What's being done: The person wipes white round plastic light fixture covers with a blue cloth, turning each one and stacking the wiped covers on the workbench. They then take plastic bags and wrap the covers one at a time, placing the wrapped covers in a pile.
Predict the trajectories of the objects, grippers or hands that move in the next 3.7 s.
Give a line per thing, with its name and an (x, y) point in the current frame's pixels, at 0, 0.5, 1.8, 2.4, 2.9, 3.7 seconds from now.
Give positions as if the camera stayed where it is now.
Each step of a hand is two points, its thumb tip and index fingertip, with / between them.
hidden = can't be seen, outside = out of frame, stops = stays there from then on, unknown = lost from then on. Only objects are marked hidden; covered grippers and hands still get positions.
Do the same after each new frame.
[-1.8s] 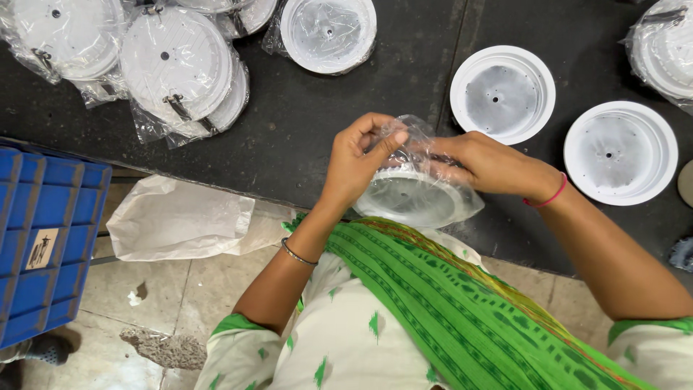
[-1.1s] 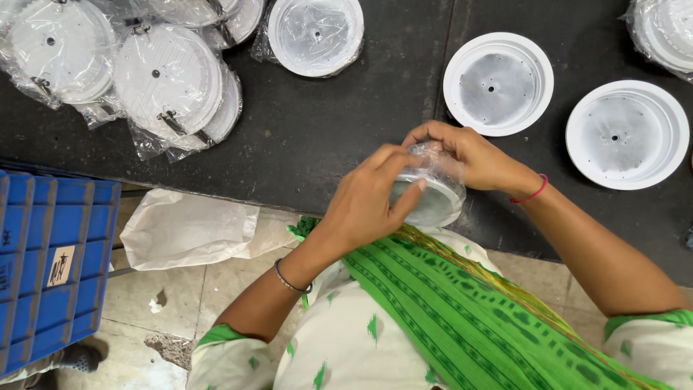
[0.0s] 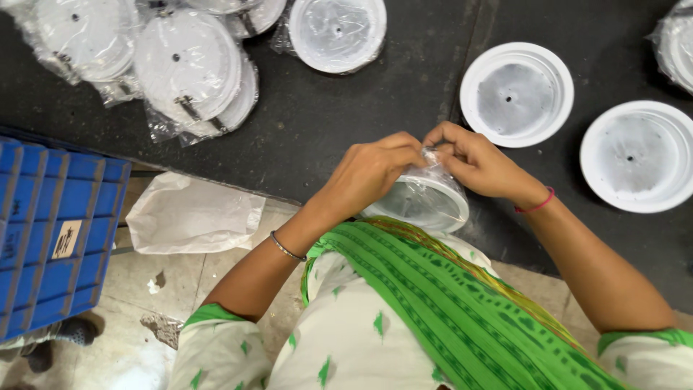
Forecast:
white round cover in clear plastic bag: (417, 199) (416, 200) (408, 199) (393, 67) (351, 36) (346, 22)
left hand: (408, 164)/(424, 159) (422, 181)/(415, 165) (411, 162)/(410, 157) (330, 80)/(351, 74) (325, 43)/(307, 29) (317, 21)/(289, 5)
right hand: (442, 161)/(427, 150) (435, 162)/(429, 160) (426, 187)/(425, 168) (394, 120)/(403, 112) (387, 30)/(394, 10) (370, 8)/outside

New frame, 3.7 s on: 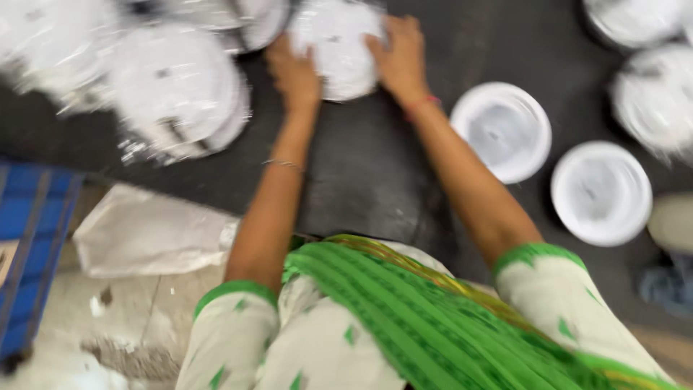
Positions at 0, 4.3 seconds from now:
left hand: (307, 40)/(277, 21) (196, 200)/(193, 214)
right hand: (364, 36)/(379, 19) (298, 206)/(288, 163)

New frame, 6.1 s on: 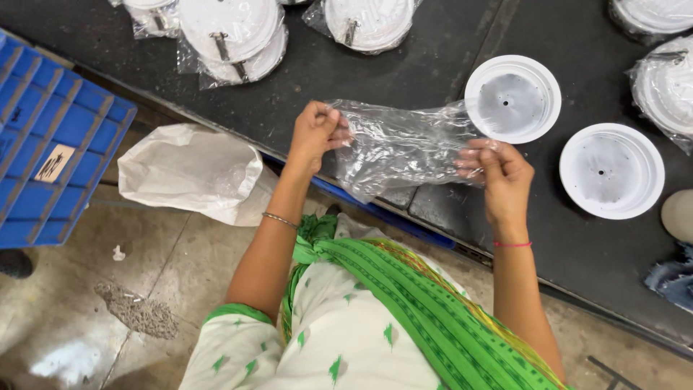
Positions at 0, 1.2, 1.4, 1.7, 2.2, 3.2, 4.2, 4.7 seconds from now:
white round light cover: (512, 99) (512, 99) (512, 99) (512, 99) (521, 97) (440, 161) (413, 134) (419, 135)
clear plastic bag: (403, 146) (378, 120) (374, 118) (363, 112) (363, 107) (401, 133) (425, 149) (427, 141)
left hand: (339, 112)/(337, 113) (308, 133)/(304, 119) (320, 121)/(309, 88) (414, 152)/(413, 98) (407, 121)/(413, 99) (475, 172)/(477, 147) (393, 210)/(421, 133) (436, 177)/(448, 173)
right hand: (481, 149)/(468, 143) (398, 172)/(438, 104) (389, 172)/(435, 107) (413, 155)/(421, 132) (488, 120)/(496, 108) (454, 202)/(458, 175) (475, 211)/(476, 211) (480, 219)/(479, 218)

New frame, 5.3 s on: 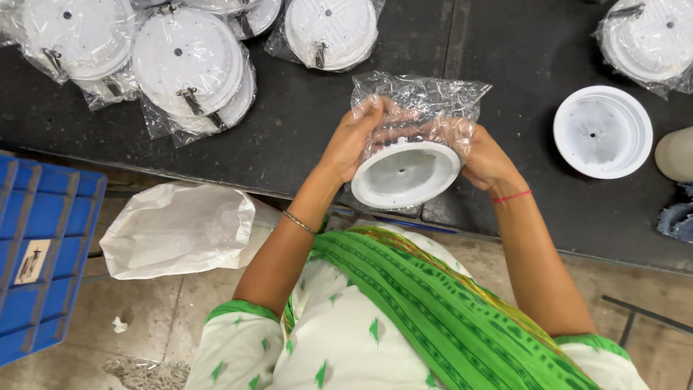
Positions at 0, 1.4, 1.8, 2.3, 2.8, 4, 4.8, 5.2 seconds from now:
clear plastic bag: (414, 135) (401, 150) (413, 163) (421, 163) (418, 169) (414, 168) (412, 167) (410, 164)
left hand: (377, 98)/(392, 110) (386, 90)/(415, 102) (402, 139)/(406, 130) (421, 197)/(423, 149) (419, 143)/(414, 134) (410, 156)/(412, 144) (412, 155)/(408, 138) (415, 142)/(410, 130)
right hand: (444, 129)/(430, 133) (422, 164)/(426, 163) (425, 159)/(417, 149) (430, 157)/(425, 133) (432, 157)/(422, 132) (443, 160)/(422, 147) (430, 148)/(417, 134) (433, 152)/(425, 129)

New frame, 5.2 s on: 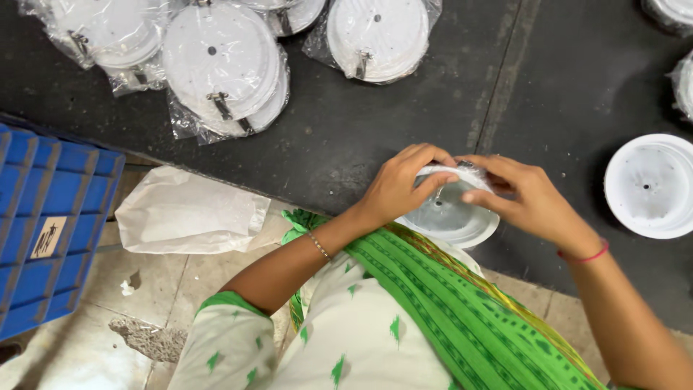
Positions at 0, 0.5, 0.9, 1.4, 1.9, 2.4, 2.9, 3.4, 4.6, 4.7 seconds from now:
white round cover in clear plastic bag: (378, 31) (378, 31) (377, 24) (391, 17) (417, 8) (419, 32) stops
white round light cover: (447, 206) (386, 132) (343, 134) (344, 126) (348, 109) (354, 107) stops
white round light cover: (653, 185) (653, 185) (653, 185) (653, 185) (653, 185) (653, 185) (610, 165) (514, 139) stops
clear plastic bag: (447, 203) (383, 132) (341, 133) (344, 125) (348, 109) stops
white woven sack: (193, 213) (193, 213) (193, 213) (193, 213) (193, 213) (193, 213) (193, 213) (193, 213) (208, 254) (206, 253)
left hand: (454, 176)/(450, 161) (342, 151)/(314, 128) (361, 181)/(314, 138) (359, 176)/(321, 133) (351, 151)/(319, 109) (312, 143)/(288, 109) (340, 221)/(326, 196) (307, 262)/(292, 249) (251, 239)/(242, 233) (252, 233)/(244, 214)
right hand: (471, 188)/(465, 160) (431, 123)/(443, 121) (357, 82)/(349, 36) (365, 69)/(343, 41) (374, 55)/(359, 12) (524, 160)/(547, 133) (568, 192)/(571, 177) (427, 183)/(422, 169) (253, 196)/(250, 194) (254, 192)/(251, 191)

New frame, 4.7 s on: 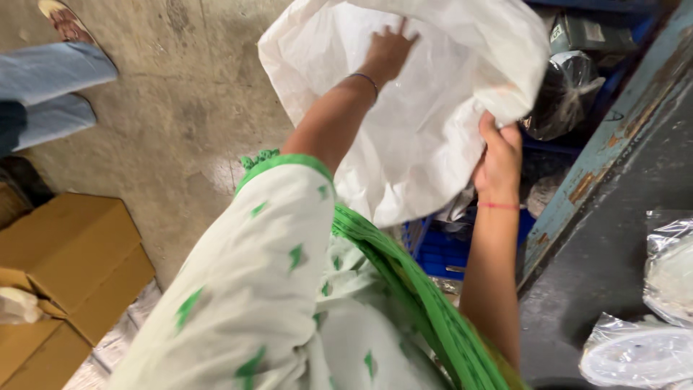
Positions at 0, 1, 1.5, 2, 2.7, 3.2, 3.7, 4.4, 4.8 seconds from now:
clear plastic bag: hidden hidden (510, 66) (468, 239) (485, 343) (473, 357) (489, 315) (491, 338) (486, 345)
white woven sack: (403, 103) (438, 69) (458, 31) stops
left hand: (400, 57)/(426, 32) (385, 49)/(397, 21) (435, 98)/(453, 70) (371, 232)/(421, 204) (485, 290)/(489, 275) (500, 341)/(506, 322) (496, 293)/(505, 282) (513, 300)/(533, 293) (490, 354)/(542, 369)
right hand: (487, 114)/(485, 95) (524, 106)/(529, 96) (462, 164)/(473, 147) (530, 269)/(532, 259) (487, 387)/outside (456, 376)/(515, 383) (473, 332)/(480, 322) (450, 355)/(540, 379) (480, 364)/(521, 381)

